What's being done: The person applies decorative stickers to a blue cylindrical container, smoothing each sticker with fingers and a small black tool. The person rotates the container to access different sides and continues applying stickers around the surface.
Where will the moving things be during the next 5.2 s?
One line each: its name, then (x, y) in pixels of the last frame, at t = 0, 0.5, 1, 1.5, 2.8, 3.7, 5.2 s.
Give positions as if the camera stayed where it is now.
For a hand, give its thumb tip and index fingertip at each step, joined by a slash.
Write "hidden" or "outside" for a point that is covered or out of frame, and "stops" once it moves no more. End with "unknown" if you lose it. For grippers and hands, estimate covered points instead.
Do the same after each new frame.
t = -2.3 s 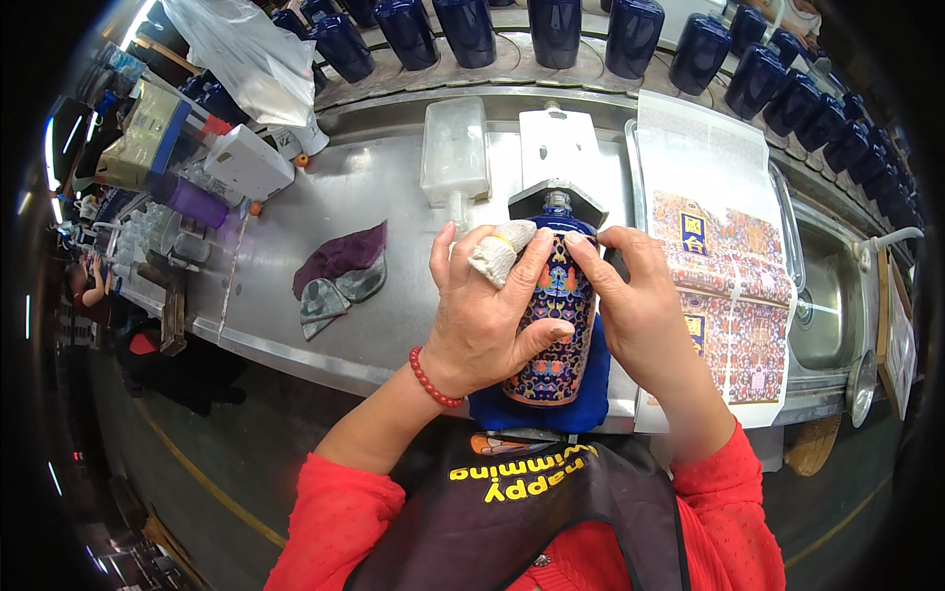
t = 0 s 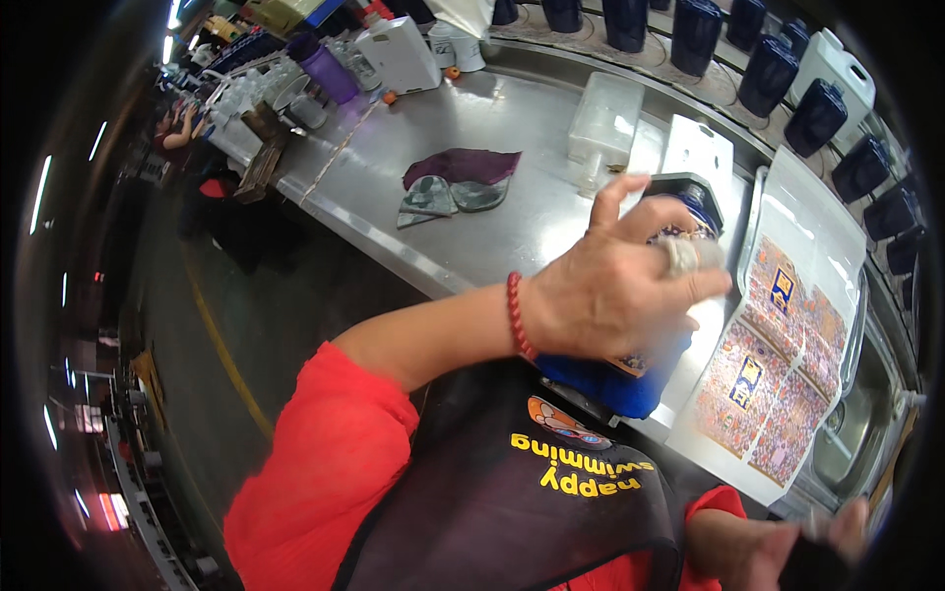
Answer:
blue bottle with ornate patterned decal: (672, 251) (672, 251) (672, 251) (672, 251) (661, 280) (669, 273) (666, 284)
small black squeegee: hidden (783, 435) (730, 373) hidden hidden hidden (722, 343)
left hand: (696, 355)/(726, 302) outside (614, 515)/(619, 508) (571, 225)/(629, 225) (662, 246)/(670, 204) (663, 303)/(690, 227) (658, 264)/(684, 206)

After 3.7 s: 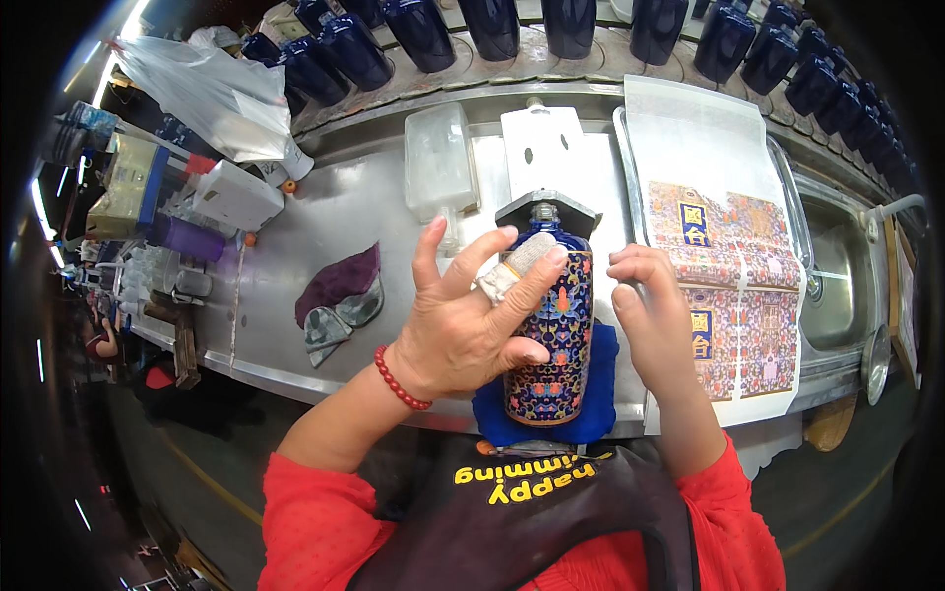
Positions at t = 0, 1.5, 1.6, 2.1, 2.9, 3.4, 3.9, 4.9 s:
small black squeegee: hidden (646, 338) (611, 309) (577, 392) (576, 296) (609, 333) (611, 327) hidden
left hand: (556, 355)/(554, 254) (532, 323)/(533, 243) (525, 337)/(521, 256) (533, 384)/(531, 293) (525, 395)/(510, 300) (533, 410)/(514, 314) (544, 410)/(535, 323) (528, 351)/(520, 328)
right hand: (613, 300)/(613, 274) (623, 325)/(631, 305) (603, 329)/(612, 311) (577, 379)/(573, 360) (583, 316)/(580, 300) (599, 313)/(598, 301) (615, 304)/(610, 277) (607, 345)/(584, 300)

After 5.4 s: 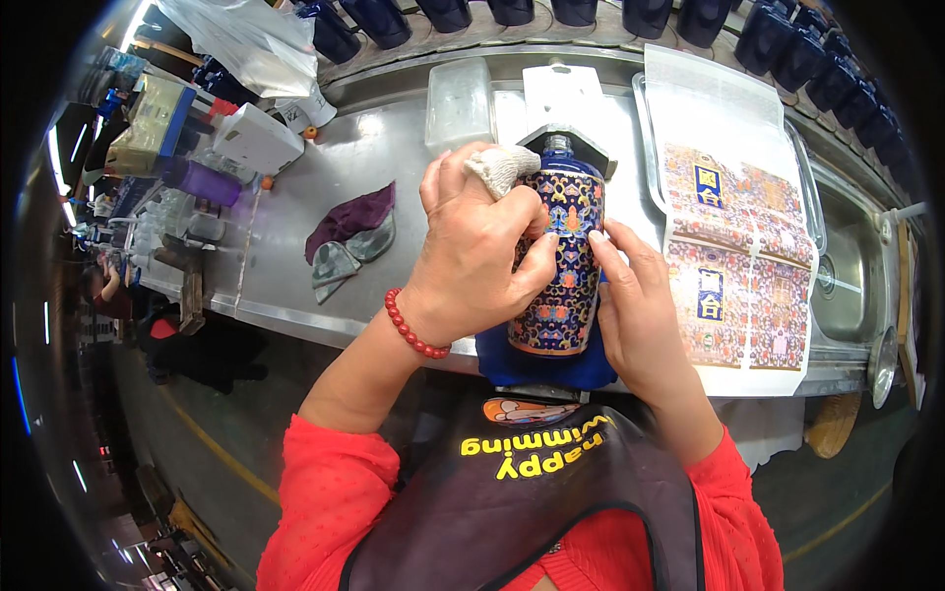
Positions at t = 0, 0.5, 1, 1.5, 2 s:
small black squeegee: hidden hidden (628, 281) (586, 268) (590, 266)
left hand: (548, 241)/(533, 227) (541, 242)/(529, 224) (532, 235)/(523, 222) (517, 272)/(517, 262) (518, 275)/(515, 263)
right hand: (612, 294)/(593, 236) (611, 296)/(593, 238) (615, 292)/(625, 262) (593, 310)/(584, 284) (593, 308)/(584, 286)

